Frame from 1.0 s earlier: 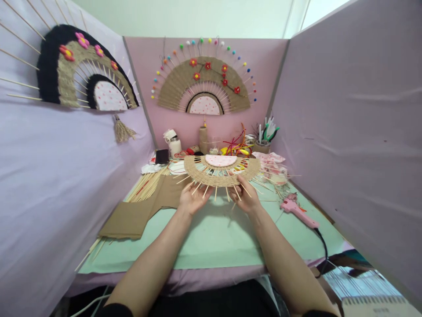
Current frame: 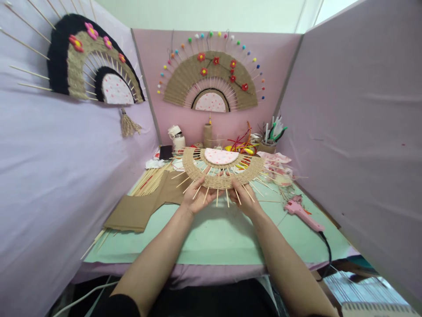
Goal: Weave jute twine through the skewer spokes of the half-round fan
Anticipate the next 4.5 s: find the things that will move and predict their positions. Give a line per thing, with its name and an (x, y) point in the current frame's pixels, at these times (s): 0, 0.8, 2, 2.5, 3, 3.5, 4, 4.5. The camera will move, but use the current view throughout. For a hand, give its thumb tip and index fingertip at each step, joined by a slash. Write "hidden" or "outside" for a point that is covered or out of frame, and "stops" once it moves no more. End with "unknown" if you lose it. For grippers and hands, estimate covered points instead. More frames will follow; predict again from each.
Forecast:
half-round woven jute fan with skewer spokes: (221, 168) (201, 164) (194, 164) (213, 166) (217, 173) (219, 174) (226, 169) (216, 168)
strand of jute twine: (233, 199) (234, 190) (234, 193) (237, 194) (236, 196) (235, 195) (231, 199) (225, 198)
left hand: (206, 177)/(211, 166) (196, 174)/(197, 162) (194, 173)/(192, 162) (201, 176)/(205, 165) (201, 176)/(210, 168) (197, 175)/(207, 171) (218, 181)/(223, 177) (210, 175)/(211, 167)
right hand: (232, 180)/(229, 178) (236, 181)/(236, 170) (236, 180)/(244, 179) (239, 179)/(243, 178) (241, 174)/(238, 181) (237, 179)/(237, 181) (236, 177)/(233, 179) (223, 186)/(224, 183)

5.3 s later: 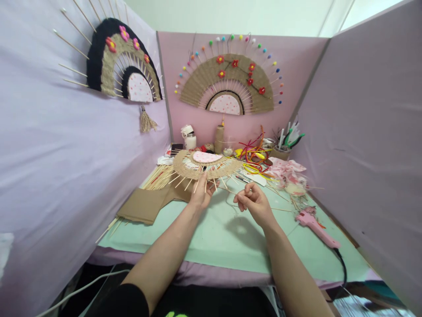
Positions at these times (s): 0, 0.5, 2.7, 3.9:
half-round woven jute fan with skewer spokes: (206, 165) (207, 164) (220, 173) (216, 171)
strand of jute twine: (231, 201) (233, 200) hidden (248, 197)
left hand: (208, 172)/(205, 164) (209, 172)/(206, 165) (218, 183)/(228, 179) (216, 181)/(226, 177)

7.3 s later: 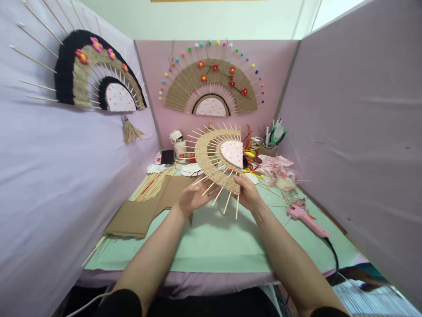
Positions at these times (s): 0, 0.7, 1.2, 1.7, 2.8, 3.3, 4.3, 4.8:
half-round woven jute fan with skewer spokes: (220, 158) (212, 163) (196, 160) (188, 159) (198, 157) (206, 159) (220, 168) (227, 172)
strand of jute twine: (223, 210) (228, 208) (221, 205) (211, 204) (222, 200) (223, 201) hidden hidden
left hand: (204, 188)/(214, 171) (207, 180)/(211, 167) (199, 175)/(196, 163) (194, 173)/(189, 161) (200, 177)/(198, 164) (204, 180)/(204, 167) (211, 188)/(219, 180) (219, 189)/(224, 188)
right hand: (233, 177)/(228, 169) (226, 183)/(220, 181) (224, 186)/(218, 195) (213, 209)/(211, 211) (226, 188)/(227, 189) (226, 187)/(228, 190) unknown

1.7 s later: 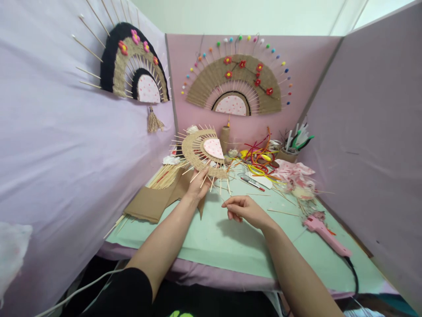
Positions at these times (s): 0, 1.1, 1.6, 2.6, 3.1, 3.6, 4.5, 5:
half-round woven jute fan with skewer spokes: (205, 153) (216, 153) (223, 156) (237, 166) (244, 171) (214, 160) (199, 156) (202, 156)
strand of jute twine: (225, 201) (236, 198) (237, 199) hidden hidden hidden (243, 185) (240, 191)
left hand: (210, 167)/(206, 156) (216, 172)/(215, 159) (220, 176)/(221, 163) (228, 185)/(236, 178) (235, 187)/(239, 187) (214, 169)/(218, 171) (198, 168)/(197, 165) (200, 168)/(199, 164)
right hand: (227, 206)/(223, 208) (241, 187)/(241, 188) (241, 185)/(243, 189) unknown

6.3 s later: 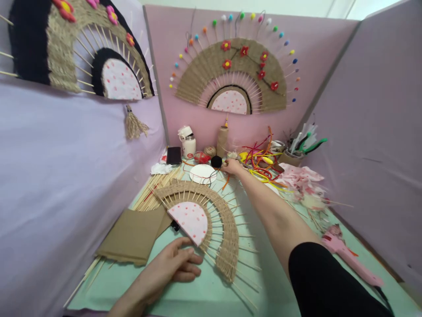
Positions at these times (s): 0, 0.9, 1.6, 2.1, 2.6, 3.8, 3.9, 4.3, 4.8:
small ball of jute twine: (231, 158) (240, 200) (238, 201) (241, 205) (244, 208) (243, 210) (242, 209) (241, 211) (247, 210)
left hand: (195, 246)/(197, 245) (239, 202)/(234, 196) (231, 199)/(238, 200) (247, 214)/(237, 197) (245, 217)/(238, 196) (238, 208)/(237, 200) (237, 209)/(236, 200) (234, 210)/(238, 203) (240, 217)/(245, 211)
right hand: (222, 168)/(225, 163) (253, 209)/(256, 195) unknown

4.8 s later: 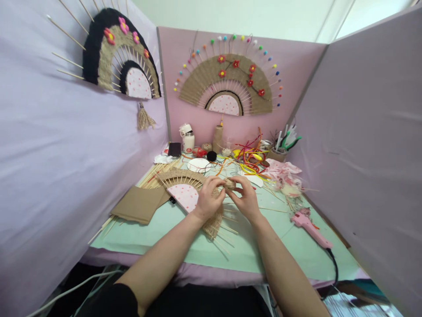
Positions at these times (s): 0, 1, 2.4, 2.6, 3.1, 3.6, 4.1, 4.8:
small ball of jute twine: (228, 184) (230, 182) (225, 191) (223, 190) (218, 186) (217, 184) (224, 186) (256, 189)
left hand: (223, 189)/(226, 184) (219, 185)/(222, 177) (226, 194)/(224, 187) (227, 188)/(223, 182) (217, 178)/(218, 182) (213, 180)/(216, 175) (224, 183)/(221, 183) (200, 186)/(198, 182)
right hand: (228, 190)/(230, 180) (229, 189)/(232, 179) (231, 196)/(231, 193) (229, 198)/(231, 192) (241, 183)/(243, 183) (254, 194)/(254, 185) (228, 194)/(228, 178) (225, 182)/(224, 178)

